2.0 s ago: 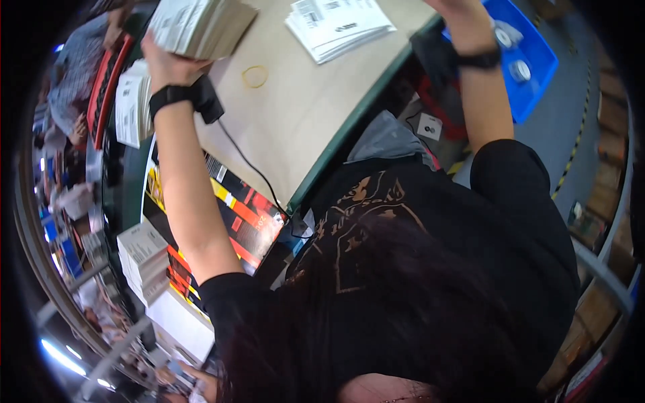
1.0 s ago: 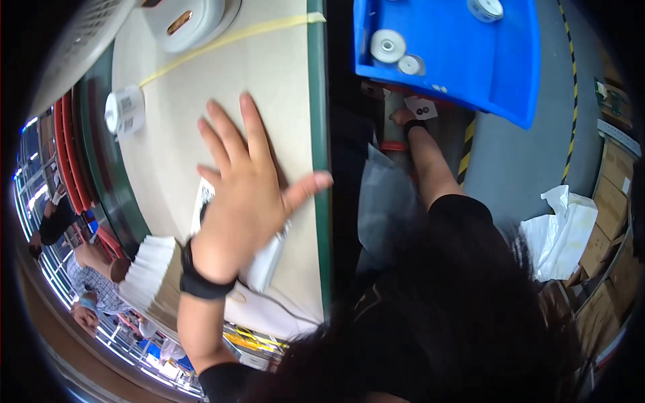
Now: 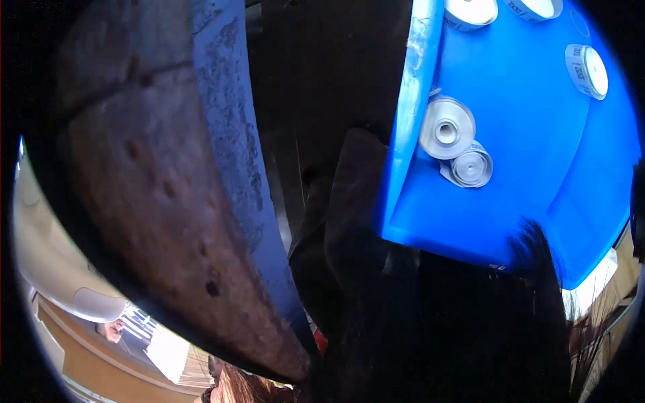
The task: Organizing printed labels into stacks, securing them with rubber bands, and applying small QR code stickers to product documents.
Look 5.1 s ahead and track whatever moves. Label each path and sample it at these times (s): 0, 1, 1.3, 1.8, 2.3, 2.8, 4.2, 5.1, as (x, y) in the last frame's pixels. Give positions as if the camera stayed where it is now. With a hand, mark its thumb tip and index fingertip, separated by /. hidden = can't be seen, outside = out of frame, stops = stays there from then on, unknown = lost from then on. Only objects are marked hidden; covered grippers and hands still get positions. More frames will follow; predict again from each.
thin stack of white flat cartons: (258, 298) (258, 298) (258, 298) (258, 298) (258, 298) (258, 298) (155, 227) hidden
single white flat carton: hidden (466, 342) (263, 402) (255, 381) outside (232, 346) hidden hidden
left hand: (303, 335)/(200, 272) (284, 402)/(222, 397) (236, 374)/(210, 343) (208, 320)/(192, 293) (207, 364)/(181, 338) (218, 359)/(181, 324) (284, 402)/(226, 399) (338, 306)/(218, 308)
right hand: (407, 105)/(414, 104) (486, 348)/(485, 349) outside (298, 380)/(264, 388) outside outside/(302, 391) (145, 266)/(140, 237) (494, 188)/(492, 192)

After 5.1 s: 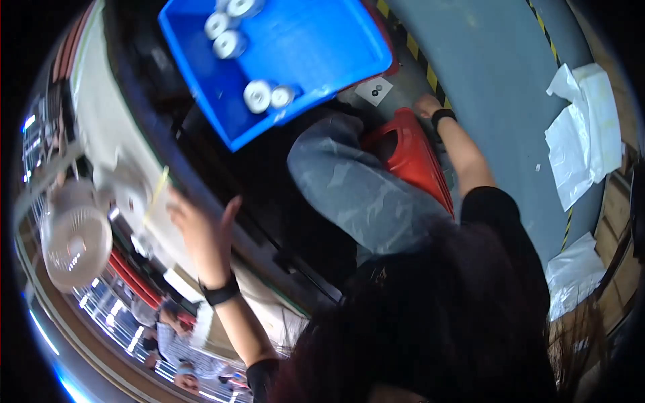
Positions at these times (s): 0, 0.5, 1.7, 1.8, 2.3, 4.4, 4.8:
white flat carton with product picture: (375, 90) (375, 90) (367, 87) (366, 85) (405, 104) hidden hidden
left hand: (231, 200)/(168, 185) (233, 156)/(176, 121) (223, 126)/(180, 81) (223, 126)/(180, 80) (223, 137)/(174, 97) outside outside
right hand: (408, 106)/(413, 110) (382, 94)/(391, 92) (379, 93)/(383, 91) (381, 93)/(384, 91) (409, 106)/(417, 109) unknown

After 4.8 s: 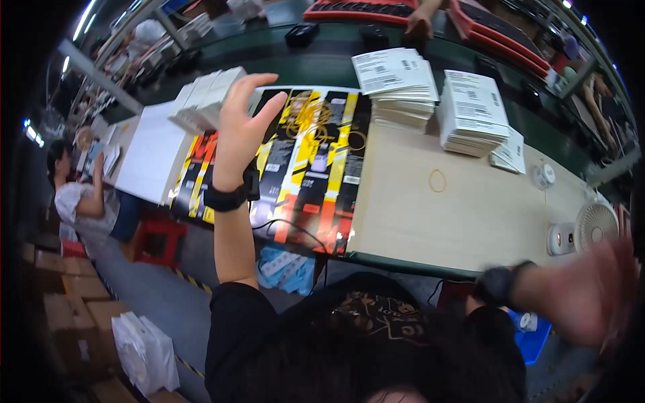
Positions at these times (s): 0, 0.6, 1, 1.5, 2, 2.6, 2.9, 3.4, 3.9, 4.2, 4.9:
bundle of white flat cartons: (224, 93) (234, 93) (242, 89) (265, 143) (302, 187) (296, 209) (301, 194) (313, 194) (250, 190) (270, 186) (355, 195)
yellow rubber band: hidden hidden hidden (260, 142) (305, 198) (361, 235) (347, 220) (334, 163) (323, 116) hidden hidden
left hand: (274, 97)/(266, 78) (235, 101)/(213, 89) (247, 96)/(225, 87) (262, 169)/(243, 138) (301, 217)/(276, 156) (293, 244)/(294, 193) (297, 222)/(293, 174) (298, 213)/(299, 167) (228, 209)/(237, 186) (253, 208)/(259, 187) (345, 217)/(331, 155)

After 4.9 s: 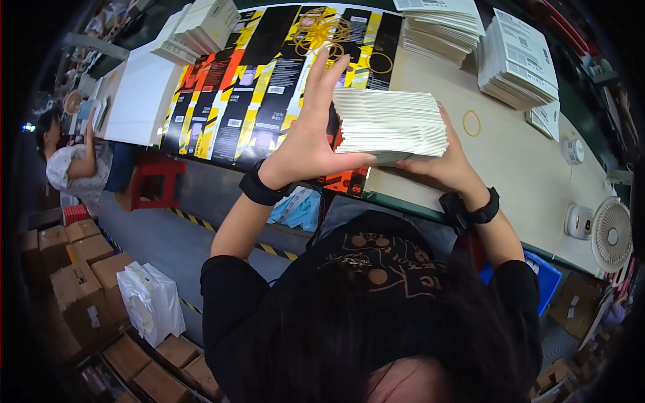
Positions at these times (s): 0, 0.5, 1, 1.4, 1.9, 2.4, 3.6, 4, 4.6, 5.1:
bundle of white flat cartons: (389, 125) (416, 138) (420, 137) (420, 117) (419, 119) (345, 58) (284, 108) stops
half bundle of white flat cartons: hidden hidden (409, 171) (412, 198) (407, 209) (435, 134) (420, 136) stops
long strip of QR code stickers: (292, 207) (292, 207) (292, 207) (292, 207) (292, 207) (292, 207) (292, 207) (272, 200) (212, 215) (237, 140)
white printed flat carton: hidden hidden hidden hidden hidden (437, 132) (421, 133) stops
left hand: (377, 151)/(367, 73) (395, 136)/(407, 111) (397, 126)/(409, 108) (390, 133)/(411, 102) (394, 150)/(393, 88) (341, 72)/(346, 31) (339, 158)/(333, 147) (304, 170)/(301, 167) (186, 239)/(183, 232) (192, 205)/(191, 203)
right hand: (402, 166)/(417, 96) (425, 178)/(466, 129) (440, 196)/(432, 164) (441, 213)/(431, 191) (435, 223)/(424, 195) (460, 146)/(454, 115) (491, 142)/(493, 113) (446, 223)/(442, 198) (270, 156)/(242, 178) unknown

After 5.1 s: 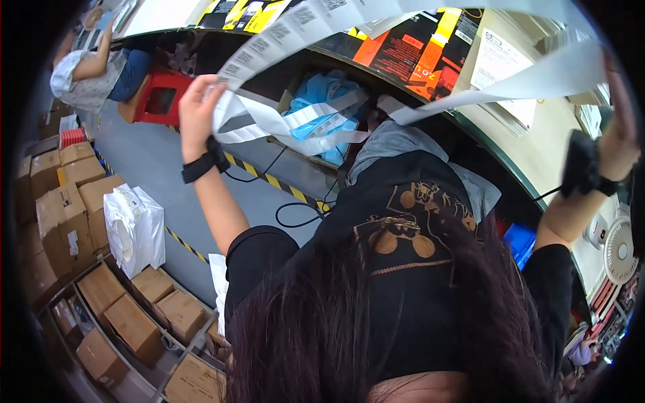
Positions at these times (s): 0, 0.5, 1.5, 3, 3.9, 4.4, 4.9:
long strip of QR code stickers: (302, 25) (466, 113) (206, 121) (462, 116) (462, 160) (463, 163) (474, 178)
small QR code sticker: hidden hidden hidden (506, 102) (492, 87) (492, 86) (493, 93)
left hand: (221, 85)/(221, 82) (317, 115)/(314, 97) (90, 176)/(65, 152) (503, 95)/(491, 88) (476, 147)/(473, 137) (475, 147)/(471, 138) (482, 160)/(480, 149)

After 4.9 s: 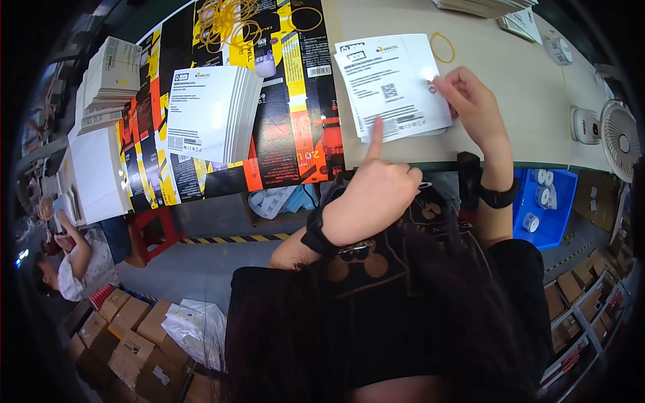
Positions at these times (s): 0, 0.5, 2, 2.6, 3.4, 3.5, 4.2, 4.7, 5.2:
long strip of QR code stickers: (423, 185) (404, 141) (411, 181) (411, 180) (405, 148) (409, 147) (397, 168) (395, 153) (409, 169)
small QR code sticker: (391, 93) (467, 102) hidden hidden hidden hidden hidden hidden hidden
white printed flat carton: (395, 88) (476, 99) (476, 99) (476, 99) hidden hidden hidden hidden hidden
small QR code sticker: hidden (407, 124) (399, 87) (395, 91) (474, 110) hidden hidden hidden hidden
white printed flat carton: hidden (393, 79) (391, 88) (388, 88) (471, 100) stops
small QR code sticker: hidden hidden hidden hidden (407, 138) (412, 139) (397, 139) (392, 121) (390, 85)
left hand: (413, 189)/(403, 184) (407, 134)/(404, 122) (412, 171)/(399, 168) (412, 173)/(399, 168) (411, 132)/(405, 122) (413, 131)/(407, 117) (412, 143)/(403, 132) (402, 125)/(391, 119) (412, 168)/(398, 161)
right hand: (436, 81)/(447, 87) (511, 107)/(514, 96) (416, 85)/(419, 84) (401, 82)/(431, 81) (498, 118)/(493, 95) (444, 143)/(439, 122) (440, 111)/(441, 104) (410, 123)/(408, 113) (405, 82)/(408, 80)

